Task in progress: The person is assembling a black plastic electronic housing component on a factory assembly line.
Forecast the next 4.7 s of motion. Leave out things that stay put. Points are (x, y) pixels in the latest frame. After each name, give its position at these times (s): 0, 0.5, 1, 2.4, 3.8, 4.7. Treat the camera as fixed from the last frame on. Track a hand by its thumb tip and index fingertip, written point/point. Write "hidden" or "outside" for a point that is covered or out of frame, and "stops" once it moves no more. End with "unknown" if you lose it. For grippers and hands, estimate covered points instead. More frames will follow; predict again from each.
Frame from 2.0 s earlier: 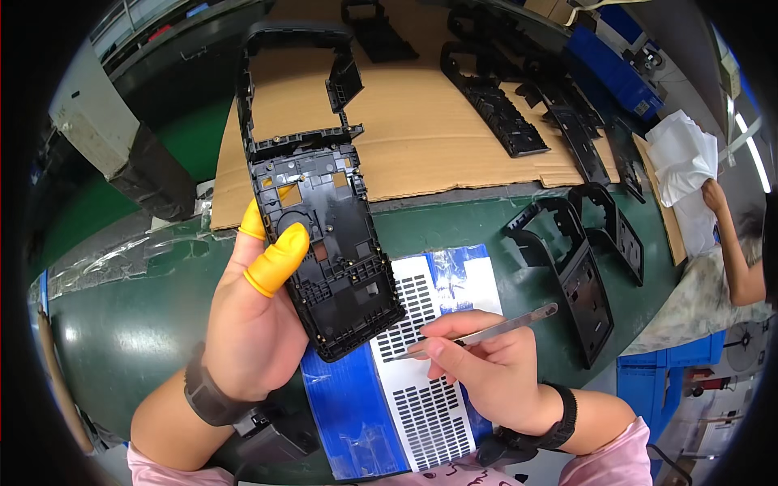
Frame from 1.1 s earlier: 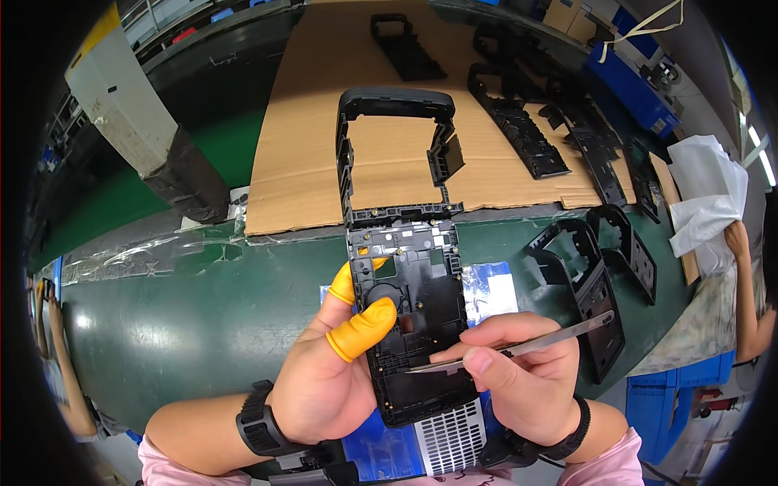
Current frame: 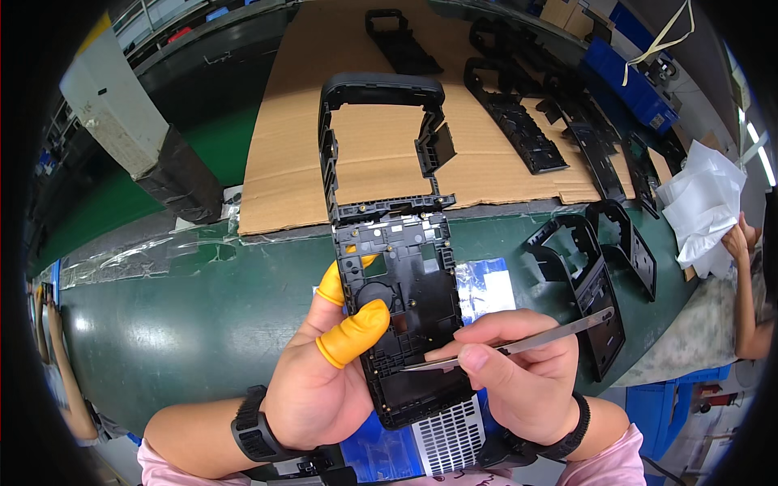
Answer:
metal tweezers: (514, 346) (517, 346) (528, 353) (517, 347) (655, 338) (657, 382)
black plastic housing: (393, 261) (396, 261) (352, 231) (401, 279) (236, 343) hidden
left hand: (376, 304)/(385, 251) (411, 377)/(379, 251) (351, 287)/(338, 211) (369, 317)/(395, 271) (248, 426)/(227, 329) (545, 341)/(524, 344)
right hand: (477, 356)/(470, 331) (472, 358)/(462, 330) (487, 367)/(475, 351) (485, 354)/(474, 321) (662, 336)/(656, 308) (649, 389)/(653, 364)

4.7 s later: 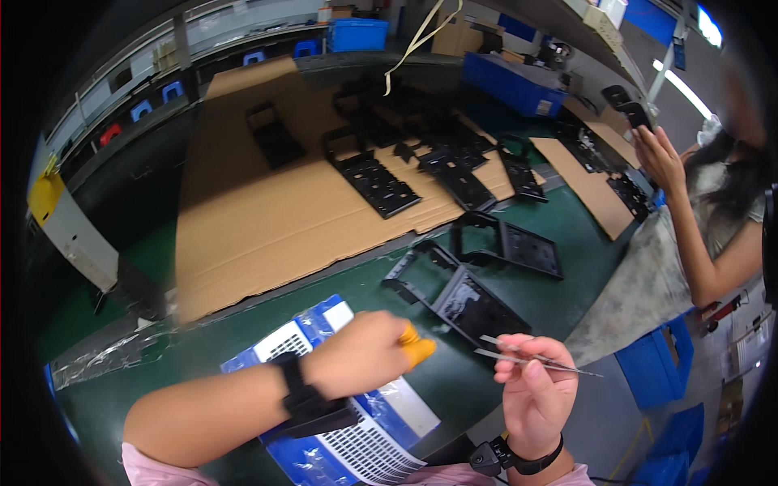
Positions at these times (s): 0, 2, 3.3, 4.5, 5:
metal tweezers: (535, 362) (401, 337) (368, 352) (376, 354) (387, 348)
black plastic housing: (459, 295) (265, 281) (295, 307) (295, 298) (248, 281)
left hand: (421, 354)/(408, 361) (242, 326)/(256, 276) (264, 327)/(290, 311) (303, 392)/(281, 306) (204, 286)/(244, 279)
right hand: (527, 371)/(523, 347) (379, 356)/(374, 347) (347, 372)/(336, 344) (356, 365)/(346, 343) (360, 361)/(352, 350)

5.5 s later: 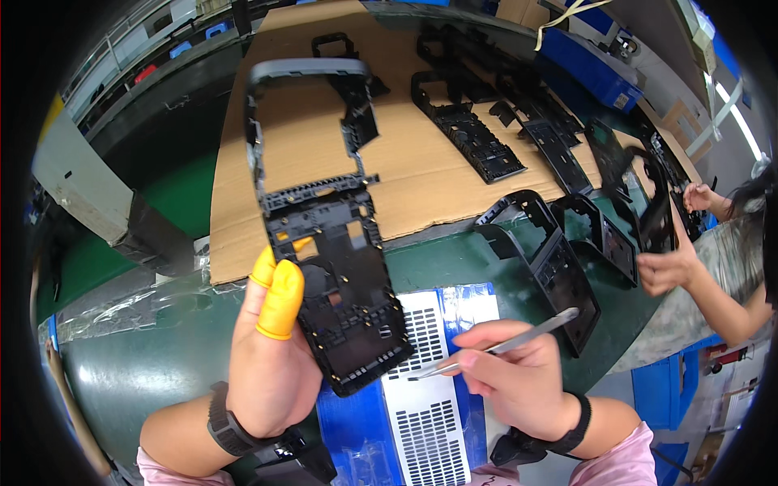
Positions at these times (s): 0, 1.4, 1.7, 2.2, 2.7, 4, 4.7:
metal tweezers: (498, 349) (494, 345) (503, 335) (596, 326) (604, 351) (506, 331) (494, 351)
black plastic housing: (326, 237) hidden (374, 295) (144, 414) hidden hidden hidden
black plastic housing: hidden (340, 149) (340, 149) (340, 149) (340, 149) (319, 245) (372, 279)
right hand: (469, 359)/(460, 342) (454, 355)/(442, 328) (483, 340)/(474, 307) (599, 321)/(588, 289) (594, 354)/(586, 337) (474, 343)/(467, 327) (456, 368)/(443, 335)

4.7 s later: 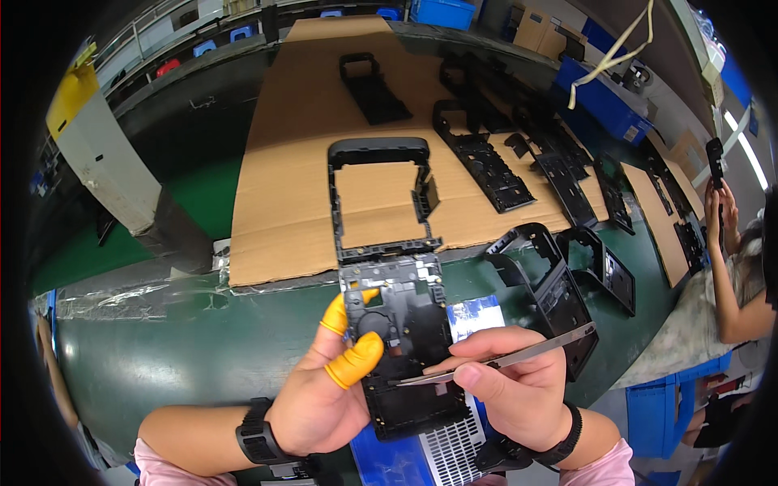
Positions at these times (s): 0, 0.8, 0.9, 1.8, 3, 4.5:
metal tweezers: (498, 362) (487, 368) (488, 367) (497, 353) (496, 359) (634, 360)
black plastic housing: (394, 292) (388, 293) (387, 290) (326, 245) (402, 313) (196, 401)
left hand: (371, 338)/(375, 287) (376, 349)/(371, 284) (375, 348)/(368, 284) (262, 247)/(329, 241) (377, 351)/(380, 296) (198, 439)/(183, 381)
right hand: (463, 376)/(454, 346) (452, 379)/(441, 356) (452, 377)/(441, 353) (467, 363)/(458, 348) (462, 372)/(453, 341) (643, 353)/(636, 330)

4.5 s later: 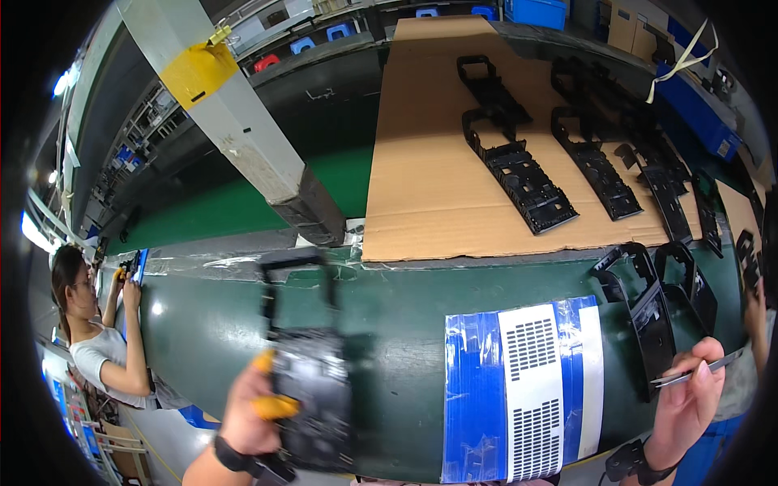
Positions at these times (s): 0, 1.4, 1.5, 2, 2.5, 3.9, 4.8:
metal tweezers: (695, 371) (592, 344) (588, 347) (588, 348) (584, 364) (583, 356) (598, 343)
black plastic housing: (517, 173) (479, 249) (469, 241) (479, 249) (500, 278) (501, 271) (456, 225)
left hand: (294, 398)/(293, 344) (441, 255)/(451, 223) (432, 246)/(432, 212) (457, 276)/(454, 229) (475, 316)/(469, 262) (492, 333)/(466, 253) (418, 271)/(418, 207)
right hand: (703, 365)/(701, 342) (565, 353)/(560, 339) (561, 356)/(557, 343) (566, 354)/(561, 342) (550, 373)/(550, 347) (544, 365)/(541, 338) (574, 346)/(569, 334)

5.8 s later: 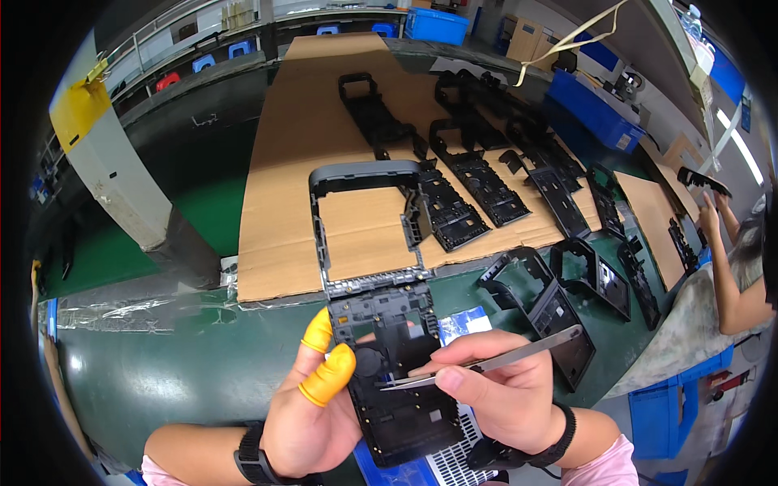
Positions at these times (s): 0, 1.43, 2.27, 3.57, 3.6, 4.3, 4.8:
metal tweezers: (486, 364) (484, 352) (615, 365) (512, 357) (511, 357) (505, 394) (488, 387)
black plastic housing: (383, 318) (369, 325) (134, 222) hidden hidden hidden hidden
black plastic housing: (440, 197) (440, 197) (440, 197) (368, 290) (367, 290) (395, 317) (393, 319)
left hand: (343, 343)/(363, 300) (374, 390)/(352, 305) (152, 285)/(172, 282) (329, 346)/(320, 284) (338, 350)/(322, 286) (377, 378)/(374, 319) (381, 385)/(371, 322)
right hand: (445, 380)/(436, 350) (480, 360)/(471, 333) (600, 355)/(596, 338) (489, 364)/(483, 351) (489, 364)/(482, 351) (470, 409)/(459, 387) (457, 401)/(447, 382)

